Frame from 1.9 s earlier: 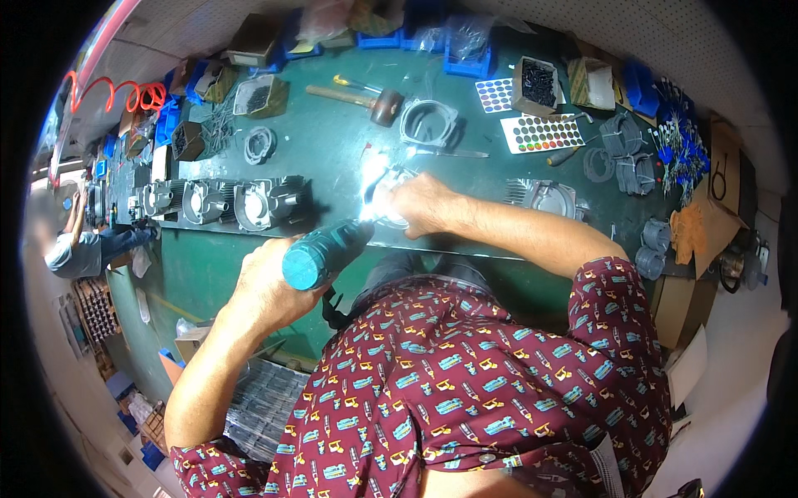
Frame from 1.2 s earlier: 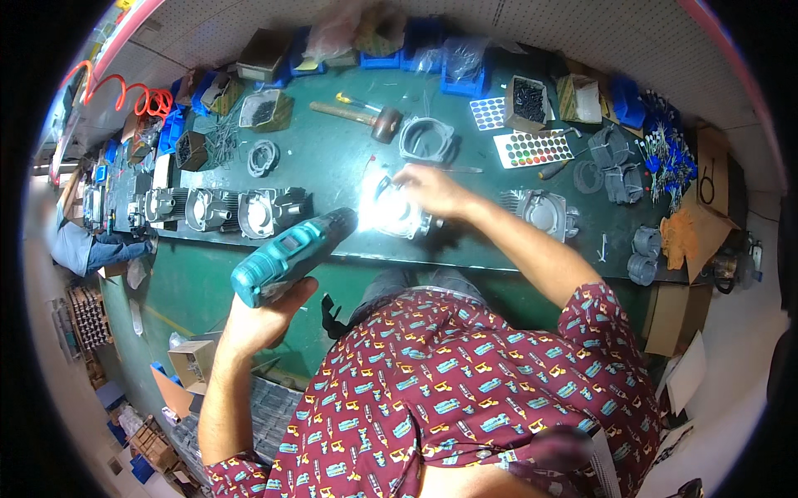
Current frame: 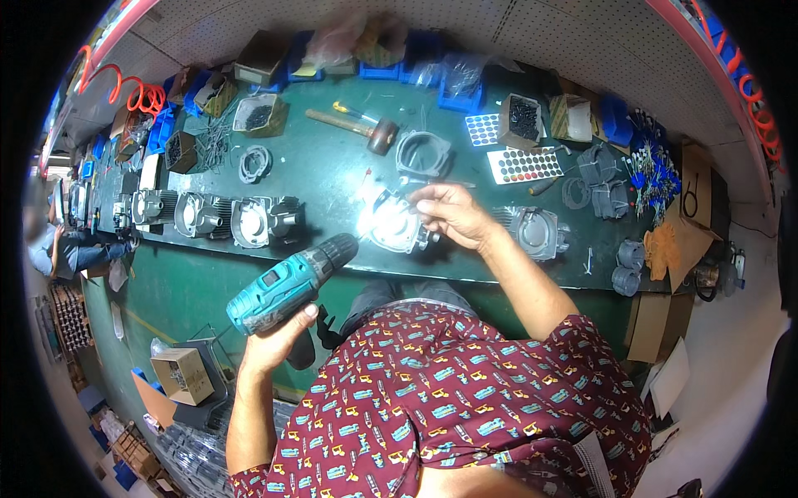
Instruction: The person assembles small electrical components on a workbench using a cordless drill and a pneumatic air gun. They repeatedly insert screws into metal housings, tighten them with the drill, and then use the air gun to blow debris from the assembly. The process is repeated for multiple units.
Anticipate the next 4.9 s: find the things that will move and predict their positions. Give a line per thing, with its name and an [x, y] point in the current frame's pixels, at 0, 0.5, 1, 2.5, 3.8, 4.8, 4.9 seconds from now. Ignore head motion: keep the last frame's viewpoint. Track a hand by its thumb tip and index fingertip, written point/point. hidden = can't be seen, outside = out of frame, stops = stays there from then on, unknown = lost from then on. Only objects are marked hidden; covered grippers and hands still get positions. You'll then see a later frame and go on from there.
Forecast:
teal cordless drill: [289, 286] [289, 281] [306, 248] [309, 269] [372, 265] stops
left hand: [312, 309]/[308, 295] [311, 304]/[303, 288] [313, 271]/[304, 248] [329, 298]/[323, 280] [348, 284]/[345, 263] [369, 279]/[353, 255] [367, 280]/[351, 255]
right hand: [420, 207]/[410, 203] [414, 194]/[417, 187] [408, 210]/[404, 196] [442, 202]/[437, 206] [407, 212]/[407, 197] stops

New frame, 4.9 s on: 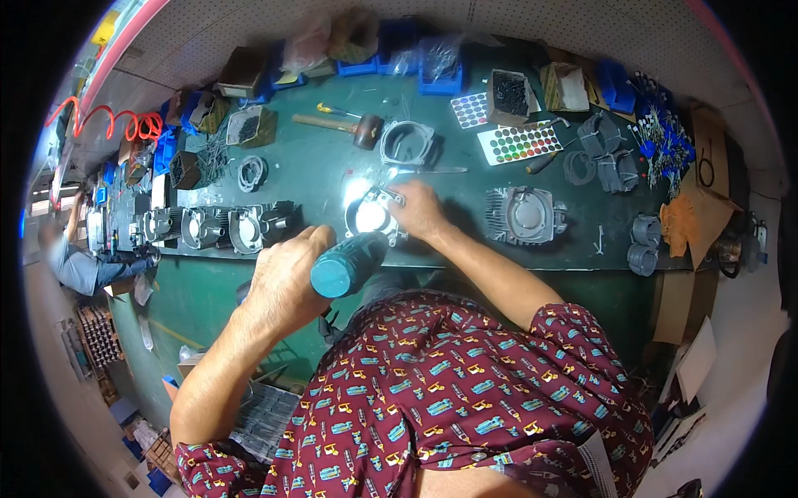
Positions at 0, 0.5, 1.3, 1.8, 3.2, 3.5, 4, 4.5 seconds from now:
teal cordless drill: [348, 264] [341, 267] [297, 266] [319, 252] [436, 226] [461, 211] [523, 163] [526, 177]
left hand: [340, 278]/[322, 254] [333, 289]/[322, 270] [321, 301]/[318, 274] [339, 292]/[336, 263] [449, 259]/[449, 231] [473, 241]/[474, 216] [519, 194]/[518, 169] [521, 211]/[516, 186]
right hand: [390, 204]/[389, 189] [388, 202]/[388, 190] [443, 196]/[433, 193] [483, 213]/[469, 208] [545, 195]/[545, 182] [529, 207]/[531, 190] [528, 209]/[529, 191] [532, 202]/[533, 189]

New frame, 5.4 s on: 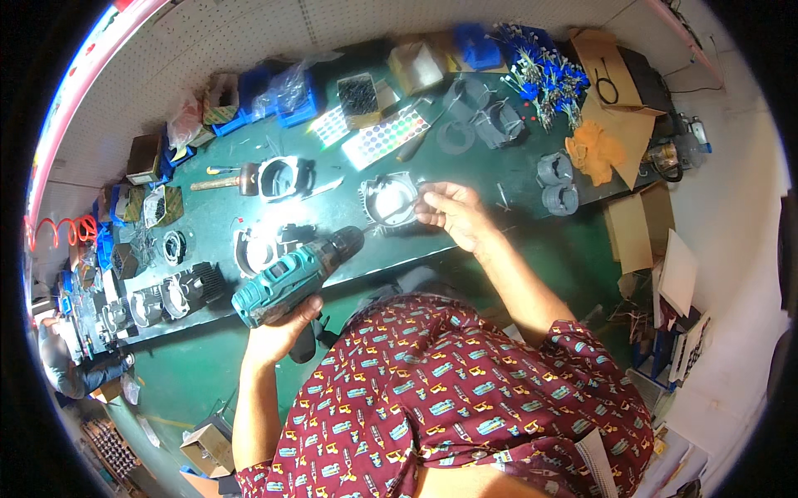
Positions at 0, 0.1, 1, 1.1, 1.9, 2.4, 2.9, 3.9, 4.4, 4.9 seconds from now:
teal cordless drill: [292, 279] [294, 282] [301, 294] [302, 297] [320, 286] [335, 266] [361, 255] [329, 265] [328, 276] [329, 276]
left hand: [315, 303]/[309, 290] [316, 307]/[310, 295] [332, 313]/[321, 299] [333, 318]/[320, 301] [344, 309]/[333, 280] [351, 289]/[344, 266] [366, 276]/[349, 261] [362, 287]/[346, 261] [363, 293]/[347, 273] [364, 293]/[348, 273]
right hand: [430, 196]/[423, 190] [429, 199]/[423, 192] [419, 199]/[406, 198] [414, 201]/[402, 201] [397, 190]/[397, 172] [397, 191]/[395, 180] [396, 192]/[393, 183] [429, 167]/[419, 163] stops

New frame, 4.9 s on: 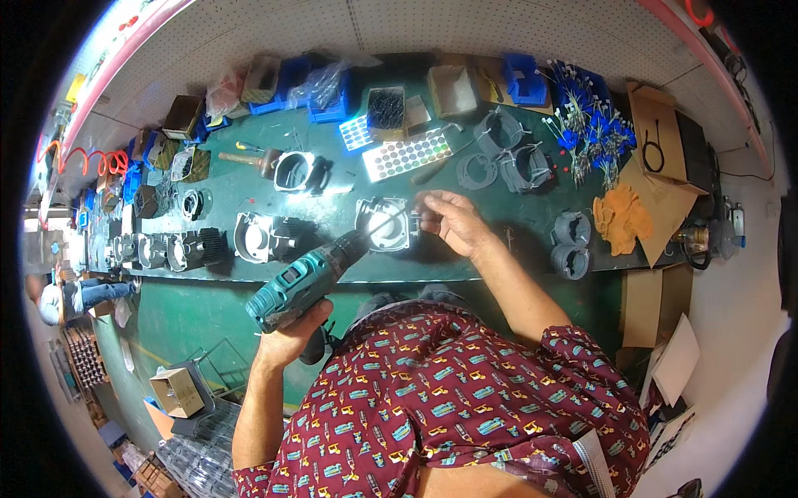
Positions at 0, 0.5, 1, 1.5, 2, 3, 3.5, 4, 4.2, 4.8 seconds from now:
teal cordless drill: [302, 284] [302, 283] [299, 282] [277, 281] [301, 280] [311, 221] [292, 267] [312, 280] stops
left hand: [328, 308]/[321, 285] [328, 308]/[321, 288] [323, 306]/[318, 291] [300, 306]/[295, 283] [310, 302]/[300, 285] [317, 255]/[323, 226] [320, 293]/[314, 266] [336, 304]/[331, 284] [336, 306]/[331, 285] [335, 311]/[330, 288]
right hand: [431, 198]/[422, 198] [426, 203]/[421, 200] [425, 207]/[414, 201] [407, 199]/[405, 194] [399, 214]/[402, 202] [396, 210]/[399, 201] [434, 203]/[427, 194] [442, 203]/[429, 201] [438, 205]/[429, 204] [433, 211]/[428, 205]

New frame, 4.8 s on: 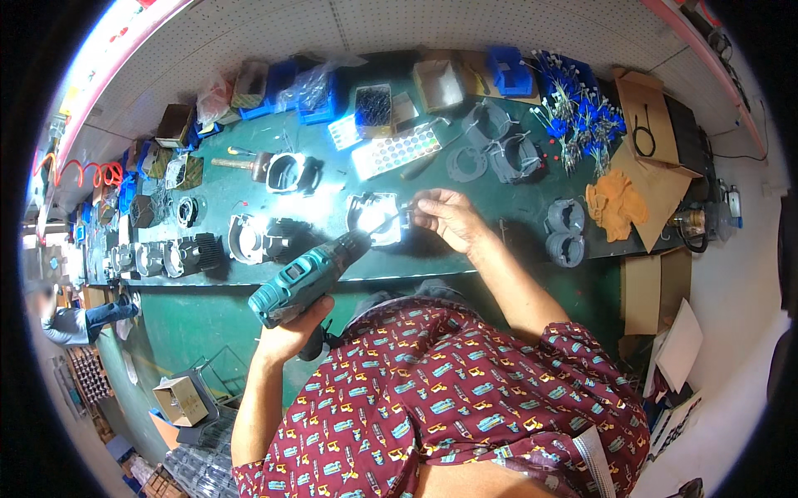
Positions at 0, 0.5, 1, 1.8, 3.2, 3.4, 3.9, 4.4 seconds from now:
teal cordless drill: [304, 280] [297, 283] [337, 252] [358, 235] [334, 277] [337, 276] [369, 251] [384, 206]
left hand: [330, 305]/[324, 283] [318, 308]/[315, 285] [340, 277]/[334, 259] [348, 257]/[347, 242] [353, 300]/[348, 268] [353, 297]/[346, 279] [350, 268]/[342, 255] [351, 238]/[354, 222]
right hand: [423, 203]/[418, 198] [405, 197]/[406, 188] [394, 207]/[395, 193] [388, 210]/[387, 202] [392, 214]/[391, 197] [394, 214]/[393, 196] [397, 211]/[395, 194] [401, 208]/[398, 193]

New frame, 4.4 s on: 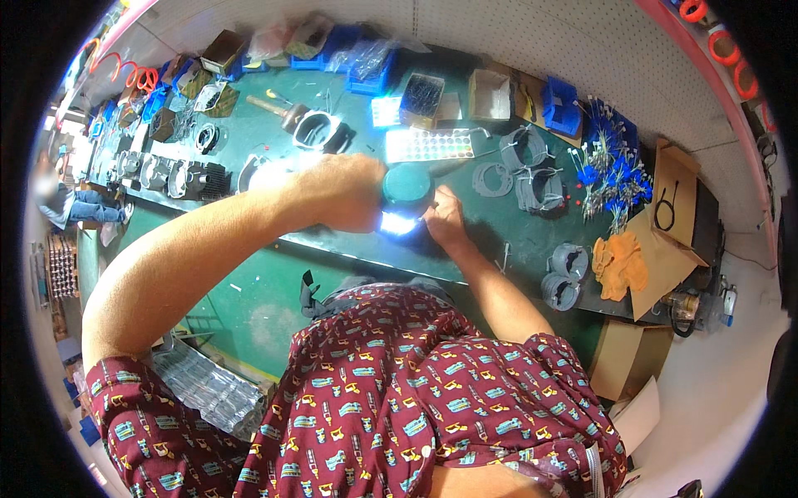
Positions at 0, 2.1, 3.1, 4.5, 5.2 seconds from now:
teal cordless drill: [407, 190] hidden [495, 241] [157, 248] [160, 199]
left hand: [364, 211]/[371, 197] [263, 323]/[262, 322] [240, 267]/[241, 260] [167, 254]/[168, 242] [163, 219]/[164, 212]
right hand: [417, 200]/[419, 186] [405, 156]/[404, 157] [483, 267]/[501, 269] [200, 75]/[217, 74] [370, 164]/[375, 163]

